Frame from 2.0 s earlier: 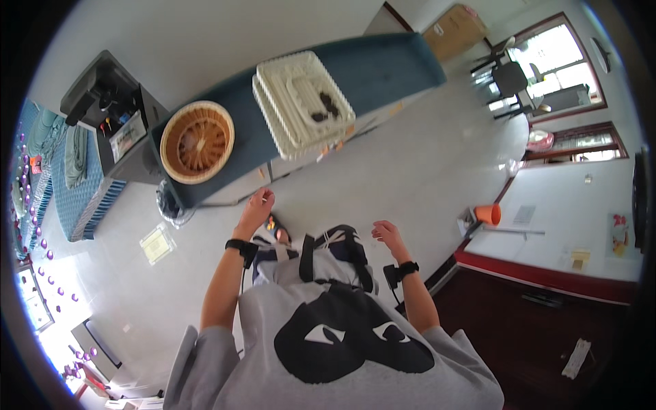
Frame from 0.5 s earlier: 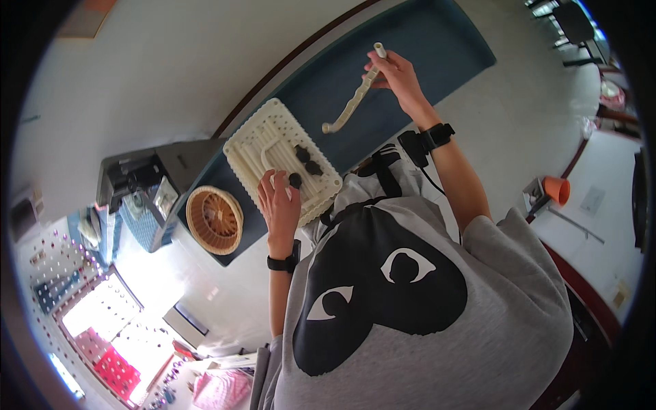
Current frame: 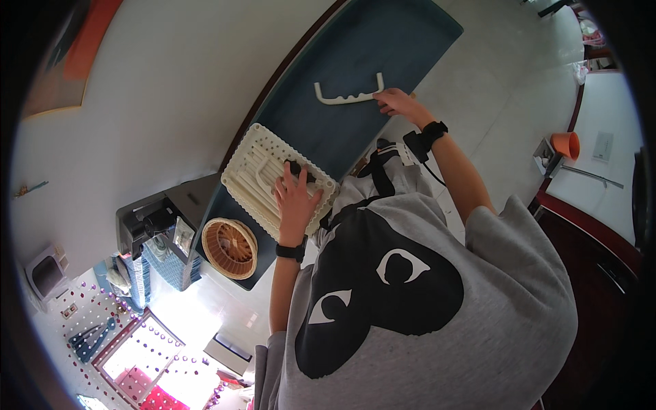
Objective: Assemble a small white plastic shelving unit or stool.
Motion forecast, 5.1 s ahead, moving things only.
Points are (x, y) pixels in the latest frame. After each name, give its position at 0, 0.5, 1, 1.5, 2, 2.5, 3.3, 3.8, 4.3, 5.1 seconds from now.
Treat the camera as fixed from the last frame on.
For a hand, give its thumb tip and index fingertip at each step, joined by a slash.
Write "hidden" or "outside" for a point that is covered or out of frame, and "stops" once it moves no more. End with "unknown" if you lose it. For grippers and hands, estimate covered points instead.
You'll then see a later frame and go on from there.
white notched plastic handle: (351, 98) (298, 136) stops
black caster wheels: (298, 171) (304, 180) (306, 175) (296, 173) (330, 130) (389, 74) (321, 144) stops
white perforated shelf tray: (277, 176) (277, 176) (277, 176) (277, 176) (277, 176) (277, 176) (278, 184) (281, 174) (318, 119) (387, 63)
white notched plastic handle: (260, 180) (260, 180) (260, 180) (260, 180) (260, 180) (260, 180) (276, 195) (284, 183) (308, 146) (383, 75)
bundle of white plastic rods: (256, 179) (256, 179) (256, 179) (256, 179) (256, 179) (256, 179) (271, 192) (276, 182) (317, 130) (370, 73)
left hand: (319, 193)/(302, 165) (309, 194)/(304, 180) (305, 185)/(305, 173) (299, 181)/(295, 172) (332, 145)/(329, 131) (302, 180)/(301, 168) (275, 216)/(256, 214) (268, 218)/(258, 210) (302, 167)/(287, 156) (317, 153)/(300, 138)
right hand: (379, 88)/(379, 92) (393, 91)/(387, 93) (397, 91)/(390, 93) (394, 90)/(387, 92) (325, 102)/(308, 134) (385, 67)/(380, 67) (320, 112)/(317, 105) (328, 115)/(324, 114) (344, 104)/(338, 92) (390, 61)/(397, 38)

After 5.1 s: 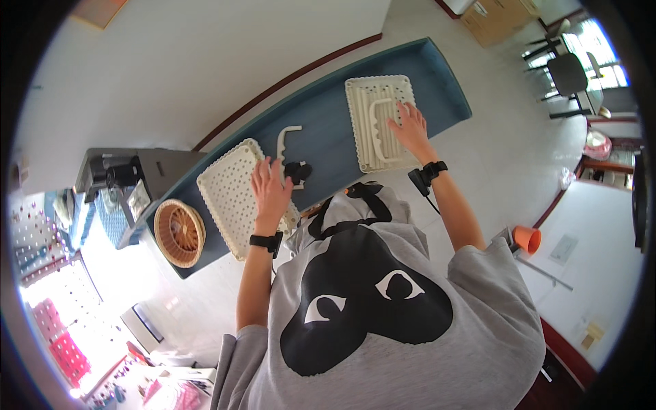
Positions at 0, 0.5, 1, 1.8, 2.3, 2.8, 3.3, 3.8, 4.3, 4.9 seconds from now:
white notched plastic handle: (374, 131) (369, 123) (367, 115) (366, 111) (375, 103) (378, 100) (397, 89) (410, 78) (386, 90) (402, 90)
bundle of white plastic rods: (364, 125) (363, 125) (360, 121) (358, 115) (371, 106) (365, 107) (388, 101) (404, 94) (376, 107) (374, 120)
pair of white plastic rods: hidden hidden hidden hidden hidden (395, 141) (376, 112) (321, 133) (297, 140) (359, 114)
left hand: (287, 181)/(278, 162) (242, 197)/(228, 184) (274, 180)/(270, 167) (273, 200)/(276, 193) (276, 200)/(278, 192) (375, 156)/(369, 149) (388, 130)/(378, 131) (341, 158)/(327, 150) (314, 166)/(299, 156) (367, 146)/(362, 131)
right hand: (386, 121)/(402, 102) (356, 139)/(380, 112) (356, 142)/(375, 108) (361, 144)/(377, 108) (382, 129)/(387, 98) (385, 126)/(379, 99) (400, 118)/(395, 102) (410, 107)/(403, 91) (385, 120)/(378, 99) (384, 129)/(385, 106)

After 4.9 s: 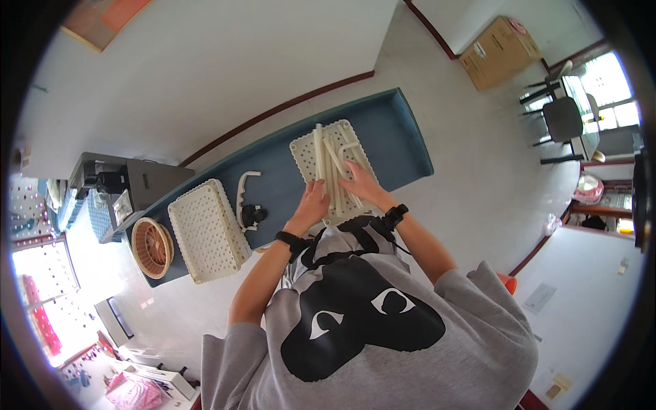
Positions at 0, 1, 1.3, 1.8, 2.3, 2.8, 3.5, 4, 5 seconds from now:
white notched plastic handle: (241, 197) (241, 197) (241, 197) (251, 199) (263, 185) (320, 169) (281, 178) (197, 234) (208, 249)
black caster wheels: (253, 215) (257, 211) (259, 210) (262, 213) (275, 205) (350, 179) (318, 195) (212, 256) (219, 262)
white perforated shelf tray: (334, 170) (334, 170) (334, 170) (334, 170) (337, 171) (332, 175) (304, 190) (223, 235) (227, 236)
white notched plastic handle: (343, 157) (338, 171) (338, 171) (338, 171) (354, 173) (355, 170) (287, 196) (168, 272) (188, 304)
bundle of white plastic rods: (332, 172) (331, 176) (331, 176) (331, 176) (329, 177) (320, 178) (289, 191) (207, 238) (212, 247)
stack of white perforated trays: (208, 231) (208, 231) (208, 231) (208, 231) (208, 231) (208, 231) (208, 231) (208, 231) (203, 249)
left hand: (323, 196)/(321, 180) (273, 201)/(256, 185) (275, 213)/(246, 192) (269, 216)/(253, 206) (284, 208)/(269, 193) (315, 201)/(300, 184) (286, 233)/(261, 227) (199, 265)/(183, 255) (197, 264)/(205, 249)
right hand: (341, 181)/(348, 157) (347, 185)/(340, 162) (368, 176)/(364, 168) (374, 172)/(368, 169) (381, 177)/(379, 174) (370, 185)/(374, 174) (337, 202)/(333, 186) (241, 264)/(251, 246) (225, 211)/(223, 214)

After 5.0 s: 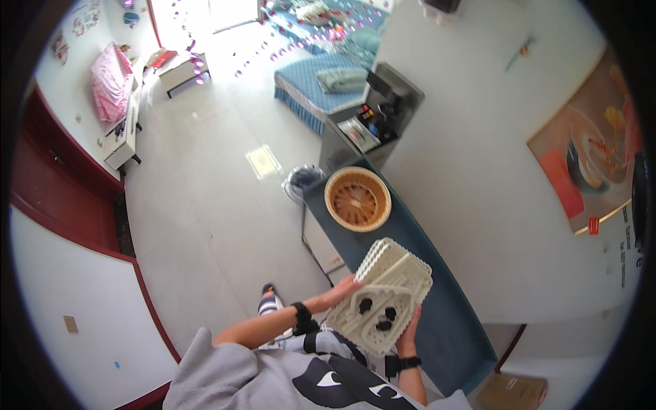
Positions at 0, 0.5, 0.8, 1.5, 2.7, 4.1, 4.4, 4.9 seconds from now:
white notched plastic handle: (375, 289) (221, 268) (164, 232) (139, 123) (193, 39) (233, 2) (230, 2) outside
black caster wheels: (381, 315) (230, 299) (175, 253) (144, 135) (194, 44) (236, 3) (233, 3) outside
white perforated shelf tray: (381, 301) (227, 281) (174, 240) (143, 133) (195, 45) (235, 4) (232, 4) outside
white notched plastic handle: (377, 319) (231, 301) (177, 256) (144, 140) (193, 48) (236, 5) (233, 5) outside
bundle of white plastic rods: (372, 289) (218, 270) (166, 234) (137, 133) (192, 45) (232, 5) (230, 5) outside
stack of white perforated trays: (376, 285) (215, 265) (161, 223) (139, 116) (195, 35) outside outside outside
left hand: (362, 282)/(364, 278) (187, 273)/(202, 266) (143, 247)/(155, 239) (122, 144)/(131, 148) (181, 43)/(185, 49) (227, 3)/(227, 6) (223, 4)/(224, 6) outside/(221, 0)
right hand: (421, 306)/(404, 296) (269, 273)/(254, 272) (196, 219)/(189, 230) (155, 103)/(162, 115) (207, 32)/(212, 41) outside/(244, 2) outside/(239, 3) outside

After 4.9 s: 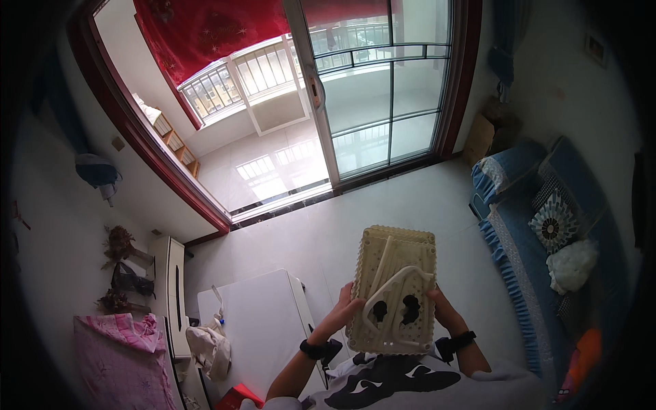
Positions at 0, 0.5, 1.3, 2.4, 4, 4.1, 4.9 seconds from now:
white notched plastic handle: (386, 286) (281, 184) (227, 131) (199, 102) (270, 54) (272, 54) (324, 24)
black caster wheels: (403, 309) (300, 192) (237, 130) (206, 100) (260, 60) (262, 60) (317, 27)
white perforated shelf tray: (394, 293) (288, 188) (232, 128) (202, 101) (263, 58) (265, 58) (318, 27)
white notched plastic handle: (398, 310) (297, 195) (235, 131) (205, 100) (261, 60) (262, 59) (316, 27)
bundle of white plastic rods: (385, 285) (278, 189) (227, 131) (200, 103) (264, 57) (266, 57) (319, 26)
stack of white perforated trays: (395, 283) (280, 180) (232, 125) (201, 100) (266, 57) (268, 57) (321, 26)
left hand: (360, 305)/(356, 286) (270, 209)/(271, 205) (216, 134)/(218, 136) (194, 105)/(190, 108) (262, 54)/(269, 57) (263, 53)/(271, 56) (314, 22)/(320, 25)
right hand: (429, 293)/(422, 280) (304, 166)/(303, 164) (245, 117)/(246, 119) (210, 94)/(210, 97) (262, 56)/(271, 62) (264, 57)/(273, 62) (320, 25)/(328, 32)

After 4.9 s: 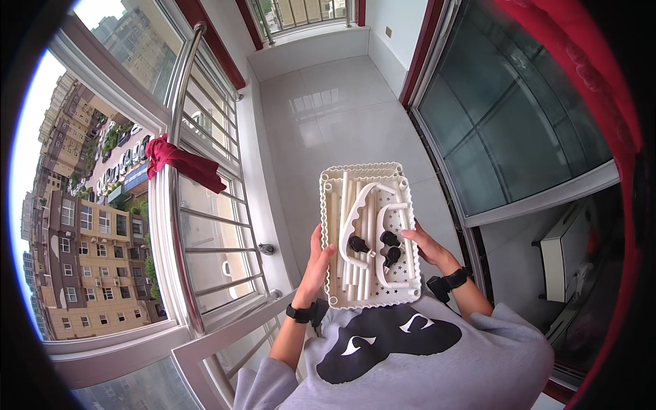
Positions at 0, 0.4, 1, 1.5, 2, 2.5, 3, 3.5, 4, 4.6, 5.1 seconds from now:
white notched plastic handle: (354, 213) (260, 148) (265, 160) (267, 180) (267, 176) (269, 174) (270, 175) (275, 175) (276, 173) (303, 159) (304, 182)
black caster wheels: (381, 246) (293, 161) (285, 170) (286, 183) (283, 183) (284, 183) (286, 184) (290, 182) (290, 179) (315, 166) (319, 187)
white perforated shelf tray: (370, 241) (282, 164) (280, 172) (283, 189) (277, 185) (278, 185) (280, 186) (284, 186) (283, 183) (308, 172) (314, 192)
white notched plastic handle: (380, 249) (292, 163) (284, 170) (285, 185) (283, 185) (283, 185) (285, 186) (289, 184) (288, 181) (313, 169) (319, 190)
bundle of white plastic rods: (357, 236) (270, 166) (271, 174) (278, 191) (272, 187) (274, 187) (275, 187) (280, 187) (280, 184) (303, 172) (309, 193)
stack of white perforated trays: (368, 229) (276, 155) (276, 166) (280, 185) (275, 181) (275, 181) (277, 181) (278, 182) (279, 179) (299, 166) (304, 187)
left hand: (333, 246)/(323, 227) (250, 176)/(240, 168) (256, 186)/(258, 182) (268, 201)/(270, 200) (267, 200)/(264, 205) (266, 201)/(267, 205) (270, 202)/(271, 203) (274, 206)/(267, 209) (272, 202)/(267, 201) (291, 183)/(286, 184) (303, 211)/(301, 206)
right hand: (404, 233)/(400, 214) (309, 142)/(306, 134) (290, 153)/(299, 146) (288, 173)/(292, 165) (287, 175)/(290, 165) (285, 170)/(289, 170) (290, 173)/(293, 172) (295, 172)/(297, 173) (296, 170)/(298, 171) (324, 160)/(324, 162) (324, 176)/(323, 175)

